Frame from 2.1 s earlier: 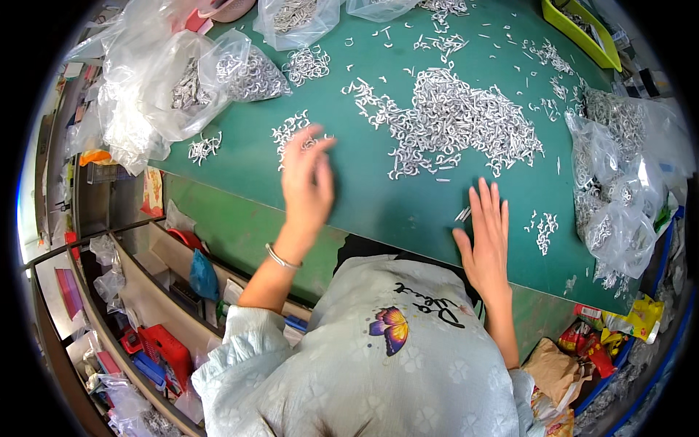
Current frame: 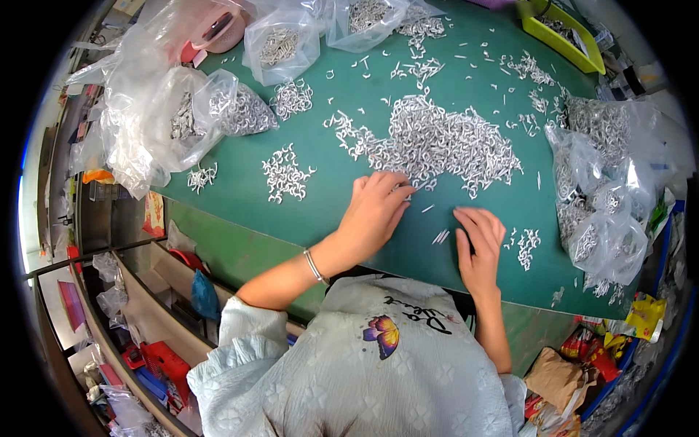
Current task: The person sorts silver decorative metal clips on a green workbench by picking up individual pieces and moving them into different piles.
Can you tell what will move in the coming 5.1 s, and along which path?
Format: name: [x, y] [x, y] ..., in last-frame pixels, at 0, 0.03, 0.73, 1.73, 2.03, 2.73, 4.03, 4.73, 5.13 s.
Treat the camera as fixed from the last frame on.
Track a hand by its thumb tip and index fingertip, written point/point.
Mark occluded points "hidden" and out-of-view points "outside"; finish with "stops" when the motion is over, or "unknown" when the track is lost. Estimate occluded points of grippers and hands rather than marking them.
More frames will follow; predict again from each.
small bunch of straight silver clips: [440, 237] [440, 237] [440, 237] [440, 237] [442, 240] [446, 248] hidden [404, 186] [373, 60]
left hand: [404, 204]/[416, 185] [401, 211]/[414, 192] [393, 219]/[408, 193] [408, 242]/[424, 211] [416, 254]/[444, 226] [440, 256]/[444, 244] [407, 257]/[429, 270] [416, 171]/[430, 172] [363, 47]/[374, 44]
right hand: [454, 233]/[455, 215] [448, 231]/[450, 211] [443, 232]/[448, 203] [485, 222]/[489, 197] [477, 226]/[477, 203] [470, 248]/[474, 233] [413, 306]/[403, 286] [449, 245]/[444, 235] [449, 247]/[445, 238]

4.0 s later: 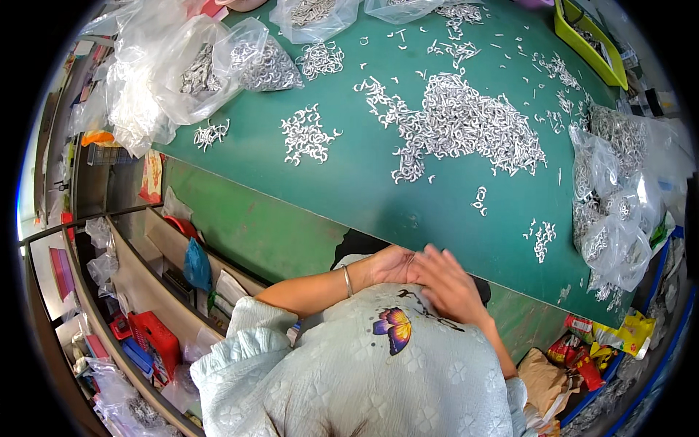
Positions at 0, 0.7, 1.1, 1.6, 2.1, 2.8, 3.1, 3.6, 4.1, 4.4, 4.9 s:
small bunch of straight silver clips: hidden [431, 162] [409, 35] hidden hidden hidden hidden hidden hidden hidden hidden
left hand: [421, 238]/[441, 253] [446, 148]/[459, 151] [402, 19]/[413, 17] outside [408, 28]/[418, 21] [400, 23]/[401, 20] [417, 20]/[418, 17] [406, 27]/[404, 24] [397, 24]/[395, 21] [400, 18]/[398, 16] [399, 14]/[401, 10]
right hand: [425, 289]/[418, 266] [469, 229]/[466, 218] [468, 231]/[466, 221] [469, 228]/[467, 218] [473, 233]/[471, 226] stops

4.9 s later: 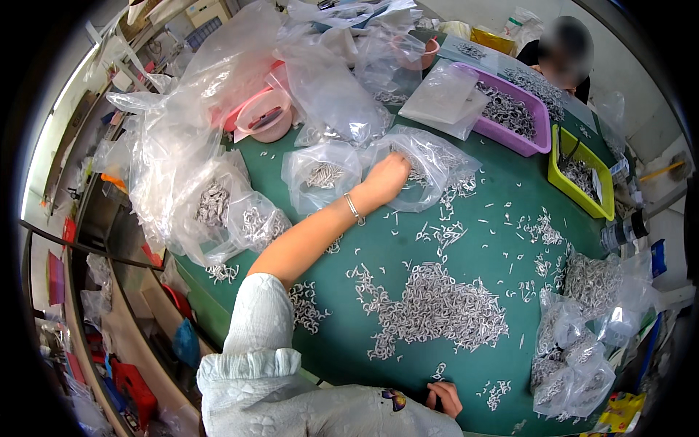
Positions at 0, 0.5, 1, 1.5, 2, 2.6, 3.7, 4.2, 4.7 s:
left hand: [402, 174]/[404, 169] [397, 191]/[397, 187] [398, 185]/[399, 179] [327, 188]/[329, 174] [386, 192]/[388, 189] [370, 244]/[372, 231] [395, 366]/[405, 359] [423, 368]/[437, 359] [412, 374]/[423, 365]
right hand: [433, 389]/[430, 385] [433, 389]/[430, 386] [432, 388]/[431, 383] [432, 386]/[430, 383] [432, 388]/[431, 384] [438, 386]/[436, 381] [422, 406]/[435, 381] [441, 385]/[446, 366] [438, 397]/[446, 383]

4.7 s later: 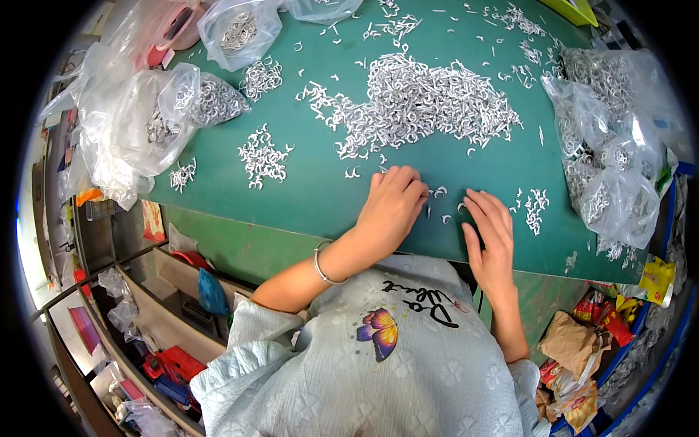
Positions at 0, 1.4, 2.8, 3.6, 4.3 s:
left hand: [421, 203]/[429, 185] [416, 226]/[418, 203] [417, 239]/[428, 226] [387, 200]/[390, 181] [366, 201]/[368, 187]
right hand: [463, 226]/[466, 202] [469, 224]/[474, 211] [487, 208]/[487, 185] [416, 216]/[413, 204] [432, 219]/[429, 198]

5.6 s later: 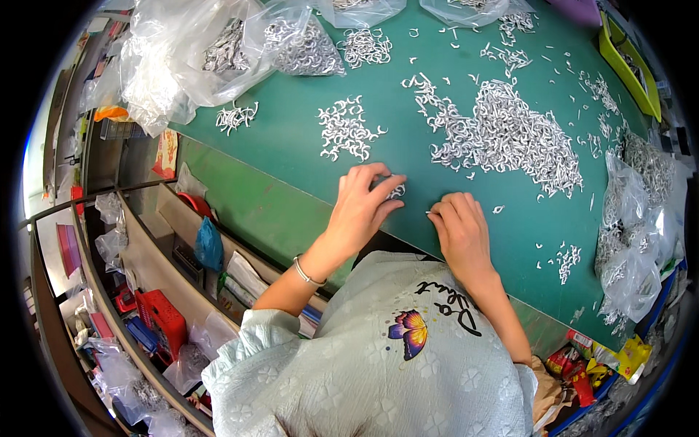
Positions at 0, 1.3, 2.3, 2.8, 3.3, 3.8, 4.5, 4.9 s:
left hand: [397, 207]/[400, 180] [456, 202]/[459, 194] [449, 220]/[479, 200] [459, 232]/[486, 206] [450, 229]/[472, 204] [451, 240]/[475, 222] [471, 217]/[488, 203] [483, 231]/[498, 219]
right hand: [431, 217]/[435, 211] [439, 81]/[426, 63] [473, 241]/[493, 201] [470, 250]/[497, 212] [491, 253]/[518, 221] [478, 253]/[495, 217] [492, 253]/[512, 220] [506, 287]/[533, 264]

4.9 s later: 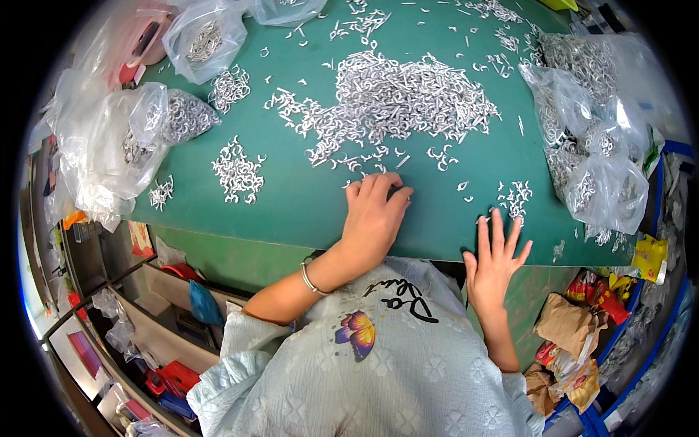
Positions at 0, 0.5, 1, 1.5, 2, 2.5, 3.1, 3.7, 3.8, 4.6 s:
curved silver clips: hidden hidden hidden hidden hidden hidden hidden [425, 225] [428, 227] [286, 199]
left hand: [404, 208]/[413, 189] [415, 229]/[437, 203] [412, 201]/[425, 175] [410, 201]/[428, 175] [402, 206]/[417, 178] [399, 219]/[410, 191] [409, 232]/[416, 219] [394, 252]/[411, 254] [400, 252]/[417, 253] [350, 244]/[362, 237]
right hand: [462, 251]/[482, 217] [481, 228]/[504, 192] [467, 212]/[484, 175] [448, 216]/[452, 175] [450, 248]/[466, 205] [440, 222]/[453, 176] [434, 247]/[433, 203] [424, 262]/[434, 218] [419, 260]/[434, 216] [301, 246]/[287, 200]

